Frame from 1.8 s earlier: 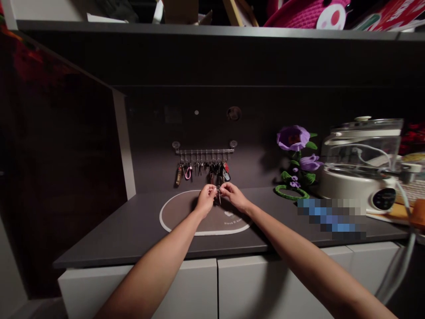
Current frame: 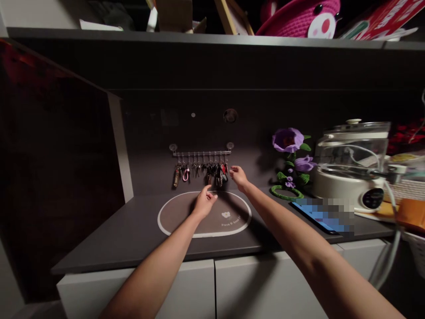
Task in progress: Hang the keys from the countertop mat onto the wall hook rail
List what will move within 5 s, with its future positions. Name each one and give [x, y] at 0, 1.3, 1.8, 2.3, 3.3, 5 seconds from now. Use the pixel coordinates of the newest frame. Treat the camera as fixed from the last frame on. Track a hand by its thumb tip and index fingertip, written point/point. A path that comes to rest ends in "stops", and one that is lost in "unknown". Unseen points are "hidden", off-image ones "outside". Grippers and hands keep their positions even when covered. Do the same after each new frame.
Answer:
keys with pink loop strap: [185, 174] [185, 174] [185, 174] [198, 172] [201, 163] hidden
keys with brown fob: [175, 177] [175, 177] [180, 179] [186, 176] [192, 161] hidden
keys with red tag: [224, 169] [224, 169] [223, 170] [220, 169] [217, 163] [215, 191]
keys with black car fob: [218, 176] [218, 176] [218, 176] [214, 176] [212, 165] [219, 189]
keys with dark reddish fob: [210, 176] [210, 176] [210, 176] [210, 176] [207, 172] [210, 198]
left hand: [216, 196]/[212, 185] [184, 188]/[173, 174] [185, 166]/[184, 166] [188, 161]/[192, 162] [188, 156]/[196, 157] unknown
right hand: [229, 171]/[230, 167] [224, 181]/[229, 172] [221, 162]/[222, 163] [219, 159]/[213, 161] [216, 155]/[210, 154] [217, 180]/[214, 182]

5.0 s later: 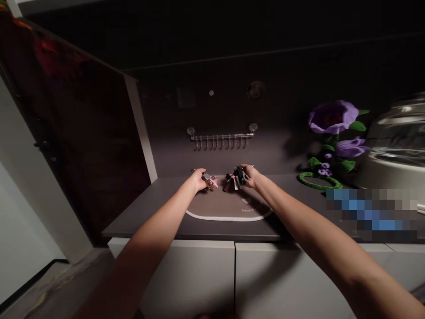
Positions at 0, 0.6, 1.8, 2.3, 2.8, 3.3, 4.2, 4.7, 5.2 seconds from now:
keys with pink loop strap: hidden hidden hidden hidden hidden [194, 187] [199, 184] [199, 182] [198, 177]
keys with red tag: [236, 177] [233, 185] [229, 184] stops
keys with black car fob: [240, 175] [243, 192] [248, 192] stops
right hand: [238, 166]/[235, 167] [232, 183]/[235, 180] [221, 179]/[221, 177] [243, 173]/[245, 196] [233, 170]/[234, 191] [210, 170]/[209, 171] [209, 181]/[208, 183] [207, 182]/[207, 182] [205, 177]/[204, 175]

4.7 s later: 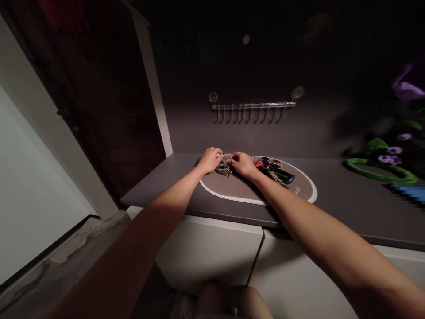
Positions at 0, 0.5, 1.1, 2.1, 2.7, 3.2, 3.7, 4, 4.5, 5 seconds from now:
keys with pink loop strap: [220, 159] [221, 153] [224, 148] [225, 154] [221, 155] [221, 133] [214, 129] [215, 132] stops
left hand: [222, 155]/[223, 155] [222, 149]/[223, 147] [224, 146]/[225, 143] [225, 144]/[226, 148] [221, 140]/[223, 145] [208, 140]/[211, 144] [208, 141]/[211, 145] [209, 141]/[212, 145] [215, 146]/[217, 149] [220, 157]/[223, 158]
right hand: [229, 160]/[229, 161] [228, 154]/[227, 152] [230, 149]/[228, 149] [230, 146]/[232, 145] [229, 144]/[229, 146] [226, 117]/[229, 123] [221, 117]/[221, 119] [221, 121]/[221, 124] [225, 129]/[227, 126] [234, 157]/[232, 156]

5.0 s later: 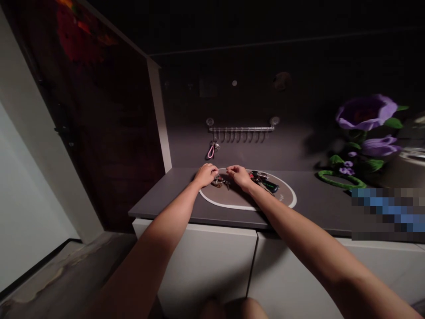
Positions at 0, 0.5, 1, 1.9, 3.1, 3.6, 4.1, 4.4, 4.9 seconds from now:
small silver keys on ring: hidden hidden [220, 179] [217, 173] [221, 169] [224, 155] [219, 142] [219, 142] [218, 146]
left hand: [217, 171]/[219, 172] [216, 175]/[217, 175] [214, 171]/[215, 173] [217, 163]/[217, 165] [220, 162]/[220, 163] [215, 163]/[218, 168] stops
right hand: [228, 171]/[226, 170] [227, 178]/[223, 178] [225, 179]/[221, 180] [222, 174]/[220, 172] [223, 165]/[223, 167] [227, 151]/[227, 153] [223, 136]/[222, 137] [223, 136]/[220, 137] [222, 141]/[221, 141]

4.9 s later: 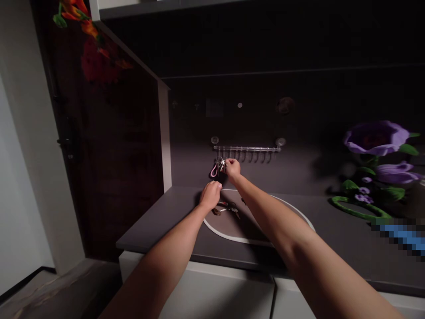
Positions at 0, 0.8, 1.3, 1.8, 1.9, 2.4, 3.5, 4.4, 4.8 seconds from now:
keys with brown fob: [221, 207] [221, 207] [221, 207] [233, 211] [232, 212] [225, 210] [225, 205] [234, 178] [230, 174]
left hand: [219, 185]/[222, 189] [226, 195]/[227, 196] [230, 204]/[232, 201] [230, 202]/[230, 203] [231, 201]/[231, 202] [231, 194]/[230, 193] [230, 189]/[230, 189] [219, 183]/[221, 193] [221, 184]/[222, 194]
right hand: [226, 160]/[224, 160] [235, 184]/[234, 181] [237, 202]/[234, 200] [236, 201]/[234, 203] [236, 201]/[234, 203] [234, 198]/[233, 199] [235, 192]/[234, 193] [236, 169]/[236, 171] unknown

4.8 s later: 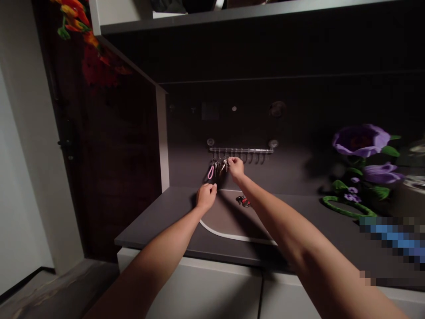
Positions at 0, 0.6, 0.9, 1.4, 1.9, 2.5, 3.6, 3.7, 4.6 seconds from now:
small dark-headed keys: hidden hidden hidden hidden hidden [245, 199] [239, 194] [239, 190] [240, 187]
left hand: [215, 184]/[216, 194] [215, 184]/[216, 193] [215, 185]/[216, 193] [220, 189]/[220, 195] [231, 191]/[232, 192] [239, 199]/[239, 198] [234, 188]/[235, 189] [234, 186]/[235, 187] [242, 181]/[238, 184]

